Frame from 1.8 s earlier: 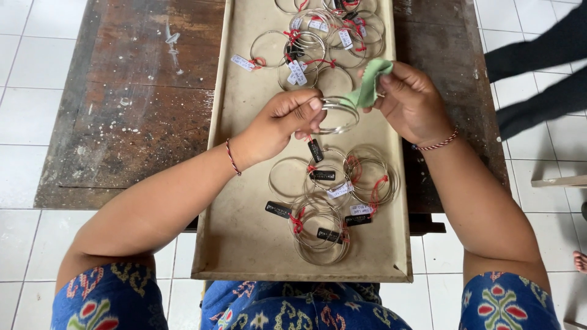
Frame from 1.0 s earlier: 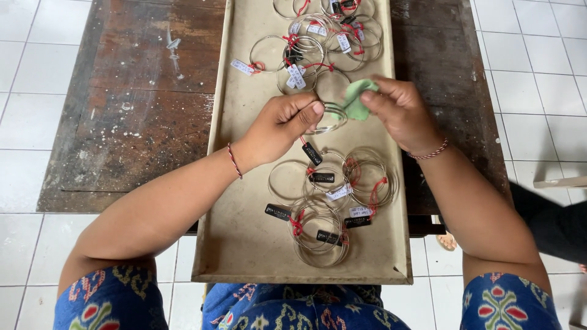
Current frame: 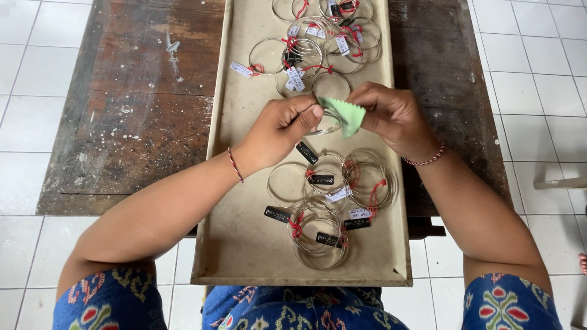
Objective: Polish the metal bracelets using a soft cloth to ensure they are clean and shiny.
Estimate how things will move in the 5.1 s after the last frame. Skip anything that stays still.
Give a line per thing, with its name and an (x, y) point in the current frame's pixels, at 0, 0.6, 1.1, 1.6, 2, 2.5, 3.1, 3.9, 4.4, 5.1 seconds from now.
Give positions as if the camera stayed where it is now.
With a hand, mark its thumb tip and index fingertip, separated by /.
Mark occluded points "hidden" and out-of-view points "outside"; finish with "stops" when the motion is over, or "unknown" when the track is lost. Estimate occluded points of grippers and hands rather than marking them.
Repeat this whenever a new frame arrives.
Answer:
green polishing cloth: (347, 115) (352, 136) (341, 129) (348, 141) (347, 139) (358, 130) (356, 140) (354, 137) stops
bunch of silver bracelets with red string and black tag: (323, 120) (331, 131) (331, 122) (335, 133) (333, 139) (337, 127) (336, 134) (336, 128) (338, 134) (333, 134)
left hand: (320, 106)/(314, 131) (326, 117)/(319, 139) (323, 111)/(321, 131) (330, 124)/(323, 147) (332, 127)/(321, 151) (328, 124)/(321, 148) (326, 128)/(328, 149) (322, 121)/(320, 145) (330, 129)/(325, 151) (326, 127)/(323, 150)
right hand: (351, 117)/(346, 109) (345, 123)/(337, 119) (346, 122)/(338, 117) (354, 127)/(356, 144) (348, 125)/(350, 138) (364, 114)/(357, 134) (358, 129)/(346, 140) (361, 127)/(358, 143) (355, 123)/(354, 142) (350, 129)/(350, 140)

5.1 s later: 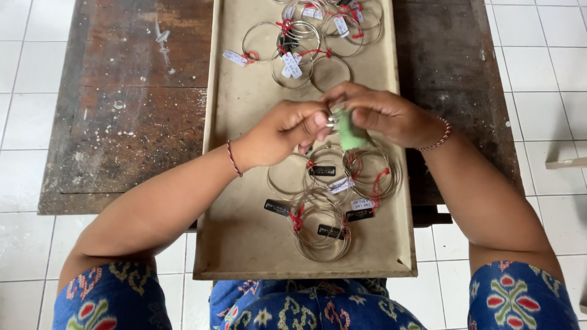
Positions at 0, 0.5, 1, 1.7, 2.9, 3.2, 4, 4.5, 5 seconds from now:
green polishing cloth: (350, 129) (351, 125) (348, 126) (349, 128) (351, 123) (341, 138) (356, 113) stops
bunch of silver bracelets with red string and black tag: (332, 124) (330, 117) (331, 116) (333, 125) (331, 115) (326, 132) (330, 111) (332, 113) (332, 121)
left hand: (324, 117)/(322, 141) (315, 109)/(315, 134) (316, 102)/(314, 129) (329, 124)/(325, 142) (320, 114)/(329, 127) (327, 135)/(330, 144) (320, 112)/(337, 119) (319, 110)/(332, 124) (323, 110)/(337, 126)
right hand: (350, 118)/(349, 130) (353, 107)/(353, 129) (352, 112)/(355, 134) (350, 112)/(345, 131) (353, 111)/(348, 132) (343, 129)/(339, 149) (361, 102)/(343, 113) (367, 96)/(335, 106) (369, 102)/(360, 125)

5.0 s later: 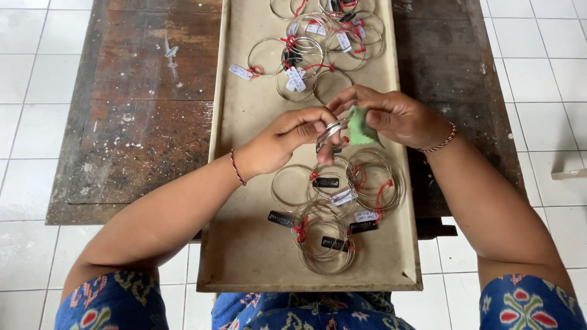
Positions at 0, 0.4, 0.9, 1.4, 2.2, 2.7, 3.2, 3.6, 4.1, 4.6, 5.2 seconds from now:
green polishing cloth: (360, 127) (350, 154) (358, 141) (359, 130) (357, 129) (371, 128) (370, 126) (369, 132) (372, 134) (366, 142) (368, 140)
bunch of silver bracelets with red string and black tag: (334, 134) (334, 149) (339, 142) (338, 130) (332, 142) (339, 144) (337, 143) (332, 146) (336, 151) (337, 155) (336, 143)
left hand: (325, 124)/(339, 139) (334, 143)/(336, 155) (331, 137)/(341, 138) (331, 130)/(342, 132) (330, 121)/(338, 118) (333, 133)/(340, 145) (333, 132)/(338, 146) (334, 140)/(336, 150) (334, 142)/(339, 153) (335, 150)/(338, 162) (334, 132)/(340, 145)
right hand: (370, 116)/(362, 137) (350, 150)/(353, 158) (357, 137)/(353, 145) (362, 129)/(358, 139) (361, 124)/(350, 125) (379, 121)/(369, 107) (381, 121)/(367, 110) (379, 126)/(369, 113) (381, 129)/(377, 114) (371, 135)/(359, 140) (375, 136)/(361, 148)

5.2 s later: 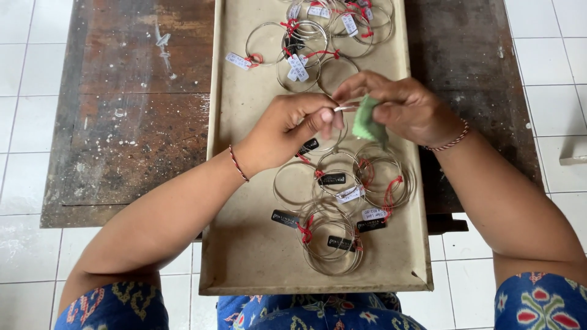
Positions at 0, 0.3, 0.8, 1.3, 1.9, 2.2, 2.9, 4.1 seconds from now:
green polishing cloth: (369, 120) (357, 136) (357, 131) (363, 126) (360, 135) (371, 129) (360, 134) (373, 123)
bunch of silver bracelets with red string and black tag: (336, 124) (337, 134) (336, 133) (337, 134) (331, 126) (341, 135) (337, 137) (338, 131)
left hand: (334, 112)/(340, 126) (337, 129)/(333, 144) (341, 126)/(341, 140) (337, 131)/(338, 138) (326, 110)/(338, 115) (339, 129)/(341, 132) (338, 132)/(336, 141) (336, 125)/(341, 136)
right hand: (376, 115)/(362, 129) (354, 126)/(353, 140) (360, 119)/(358, 137) (370, 112)/(365, 131) (363, 126)/(359, 137) (374, 120)/(374, 141) (357, 126)/(353, 139) (377, 113)/(377, 135)

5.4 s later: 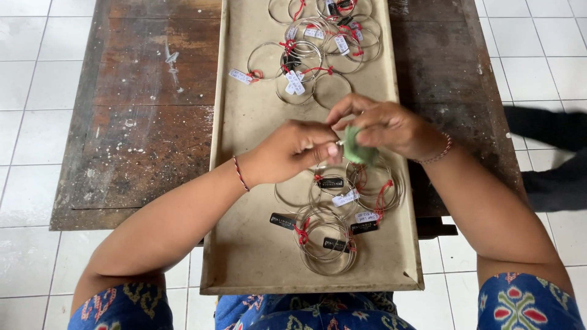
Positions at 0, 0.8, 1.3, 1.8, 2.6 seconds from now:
green polishing cloth: (359, 147) (355, 153) (355, 154) (349, 162) (354, 153)
left hand: (339, 150)/(338, 162) (327, 152)/(331, 159) (321, 139)/(332, 142) (329, 157)/(328, 169) (326, 145)/(327, 154)
right hand: (357, 136)/(357, 151) (353, 143)/(355, 156) (359, 143)/(357, 155) (346, 154)/(342, 167) (357, 146)/(351, 155)

